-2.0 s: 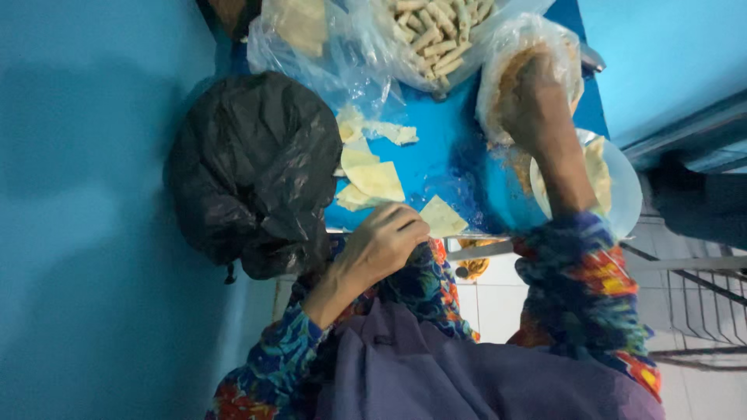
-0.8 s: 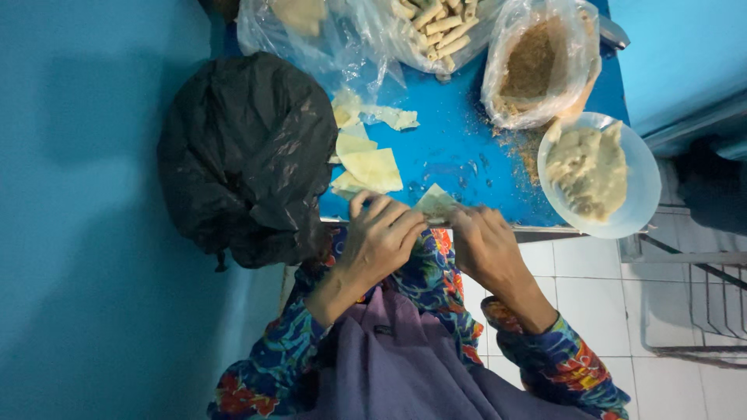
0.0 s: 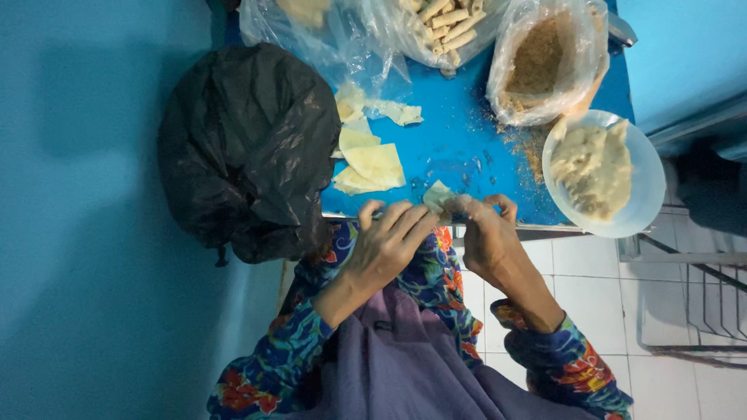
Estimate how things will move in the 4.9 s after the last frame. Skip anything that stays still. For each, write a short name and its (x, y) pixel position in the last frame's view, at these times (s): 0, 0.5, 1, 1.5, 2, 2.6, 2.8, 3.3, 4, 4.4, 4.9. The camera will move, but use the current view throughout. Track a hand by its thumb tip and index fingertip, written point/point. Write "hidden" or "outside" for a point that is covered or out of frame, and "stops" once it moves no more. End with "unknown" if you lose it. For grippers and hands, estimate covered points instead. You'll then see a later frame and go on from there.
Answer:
pale yellow pastry wrapper: (377, 165) (377, 165) (377, 165) (377, 165) (377, 165) (377, 165) (377, 165) (377, 165) (386, 167) (421, 184) (445, 195)
left hand: (423, 230)/(433, 214) (428, 219)/(437, 206) (428, 217)/(432, 211) (430, 197)/(426, 194) (419, 203)/(425, 193) (421, 229)/(421, 204) (436, 204)/(424, 161) (411, 207)/(428, 189) (368, 156)/(368, 149) (415, 183)/(407, 160) (433, 225)/(422, 202)
right hand: (474, 221)/(459, 199) (450, 223)/(461, 180) (454, 215)/(452, 174) (455, 210)/(443, 162) (457, 213)/(441, 168) (456, 225)/(442, 186) (460, 216)/(441, 158) (477, 203)/(455, 160) (432, 159)/(445, 82) (432, 181)/(448, 124) (557, 210)/(581, 157)

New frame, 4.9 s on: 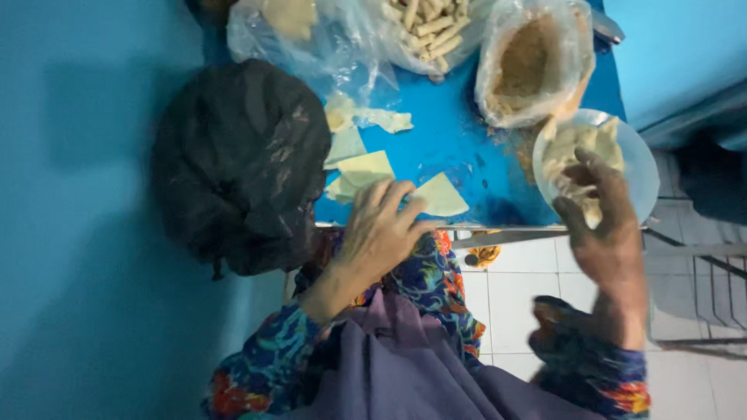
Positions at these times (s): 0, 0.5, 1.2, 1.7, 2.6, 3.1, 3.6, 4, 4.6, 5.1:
left hand: (431, 228)/(419, 207) (416, 237)/(416, 219) (416, 236)/(423, 220) (421, 236)/(425, 220) (424, 235)/(426, 221) (424, 235)/(426, 220) (420, 214)/(413, 207) (419, 209)/(412, 205) (428, 221)/(434, 206) (426, 217)/(433, 208)
right hand: (554, 208)/(575, 156) (569, 246)/(567, 208) (546, 233)/(545, 210) (469, 201)/(443, 168) (513, 182)/(483, 163) (492, 56)/(517, 5) (472, 142)/(491, 109) (461, 215)/(452, 186) (468, 204)/(475, 169) (452, 224)/(447, 177)

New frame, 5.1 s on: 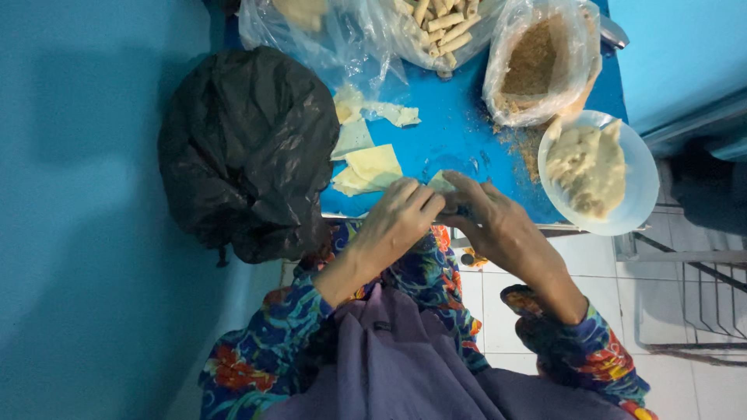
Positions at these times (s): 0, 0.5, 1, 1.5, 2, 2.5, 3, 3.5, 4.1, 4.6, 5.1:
pale yellow pastry wrapper: (376, 163) (376, 163) (376, 163) (376, 163) (376, 163) (376, 163) (383, 166) (438, 184) (450, 200) stops
left hand: (427, 214)/(434, 205) (427, 206)/(437, 187) (425, 189)/(428, 190) (424, 196)/(428, 185) (422, 206)/(421, 191) (373, 161)/(371, 158) (364, 155)/(363, 151) (418, 173)/(421, 154) (442, 200)/(437, 185) (433, 193)/(435, 183) (435, 202)/(436, 194)
right hand: (452, 222)/(449, 174) (442, 193)/(438, 154) (444, 195)/(444, 154) (455, 188)/(451, 163) (460, 213)/(447, 171) (460, 149)/(459, 110) (410, 181)/(418, 123) (437, 188)/(474, 127) (457, 198)/(484, 151) (453, 203)/(478, 158) (453, 209)/(477, 170)

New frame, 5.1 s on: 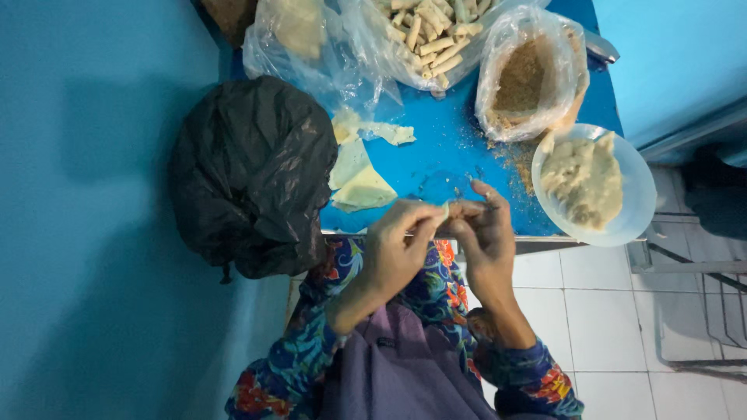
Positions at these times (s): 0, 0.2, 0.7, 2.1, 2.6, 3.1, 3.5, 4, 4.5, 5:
pale yellow pastry wrapper: (442, 215) (453, 212) (442, 240) (455, 242) (458, 247) (450, 246) (450, 247) (451, 246) (449, 250) (449, 253)
left hand: (435, 217)/(436, 209) (452, 252)/(453, 242) (432, 245)/(434, 241) (449, 265)/(452, 253) (451, 262)/(451, 252) (445, 258)/(446, 246) (451, 261)/(447, 254) (451, 260)/(450, 252) (444, 257)/(442, 249) (431, 249)/(433, 245)
right hand: (455, 223)/(477, 184) (462, 229)/(486, 188) (452, 258)/(489, 219) (460, 258)/(498, 225) (466, 257)/(499, 227) (455, 263)/(488, 229) (460, 262)/(488, 229) (462, 263)/(491, 232) (458, 262)/(489, 228) (457, 260)/(488, 222)

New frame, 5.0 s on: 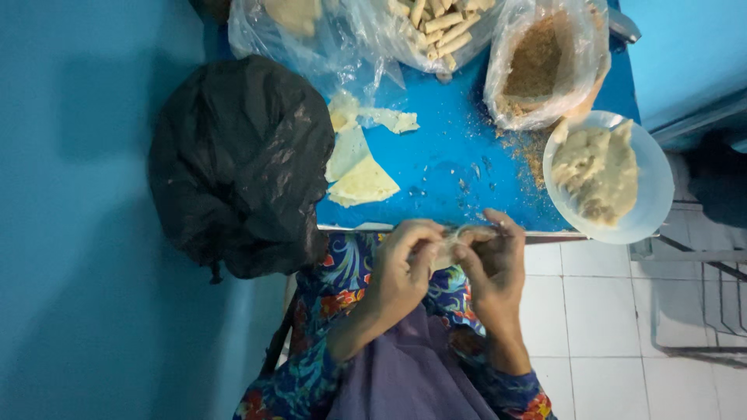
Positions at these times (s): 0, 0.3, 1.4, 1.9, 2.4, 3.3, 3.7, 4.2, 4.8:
pale yellow pastry wrapper: (452, 247) (484, 228) (440, 210) (440, 210) (440, 210) (440, 210) (440, 210) (432, 207) (443, 209)
pale yellow pastry wrapper: (438, 254) (387, 184) (359, 176) stops
left hand: (432, 241)/(434, 237) (373, 183)/(379, 166) (406, 228)/(413, 216) (411, 231)/(422, 220) (411, 235)/(421, 219) (414, 225)/(425, 215) (414, 228)/(425, 218) (413, 231)/(423, 218) (417, 237)/(425, 216)
right hand: (458, 252)/(491, 214) (499, 230)/(545, 195) (576, 252)/(582, 214) (550, 239)/(553, 216) (469, 209)/(446, 174) (523, 61)/(533, 36) (516, 67)/(539, 23) (441, 220)/(439, 194) (473, 214)/(477, 179)

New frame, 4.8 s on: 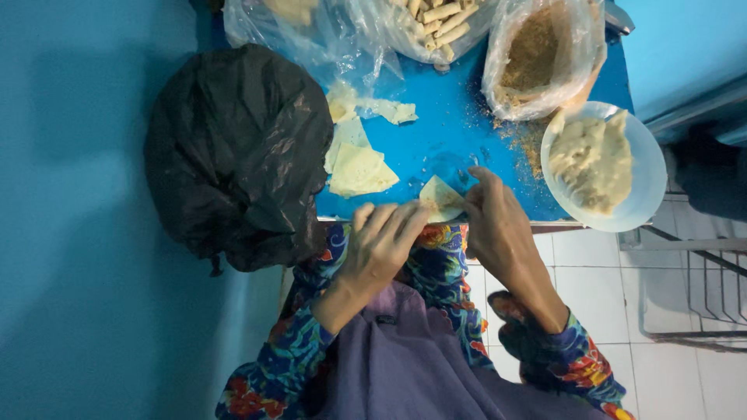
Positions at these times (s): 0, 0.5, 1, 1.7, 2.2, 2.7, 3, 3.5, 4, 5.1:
pale yellow pastry wrapper: (441, 199) (443, 198) (444, 198) (437, 187) (436, 185) (435, 182) (434, 185) (429, 177) hidden (407, 92)
pale yellow pastry wrapper: (357, 167) (357, 167) (357, 167) (357, 167) (357, 167) (357, 167) (357, 167) (357, 167) (377, 170) (436, 195)
left hand: (415, 229)/(422, 207) (430, 227)/(434, 208) (431, 226)/(434, 211) (428, 212)/(432, 200) (426, 185)/(425, 188) (422, 197)/(429, 180) (419, 210)/(421, 191) (383, 183)/(368, 170) (371, 168)/(366, 161) (411, 213)/(423, 201)
right hand: (469, 206)/(474, 170) (468, 202)/(470, 161) (472, 202)/(476, 160) (450, 198)/(439, 145) (445, 187)/(439, 132) (448, 190)/(445, 153) (459, 201)/(448, 166) (443, 181)/(439, 133) (418, 180)/(423, 113) (565, 217)/(573, 172)

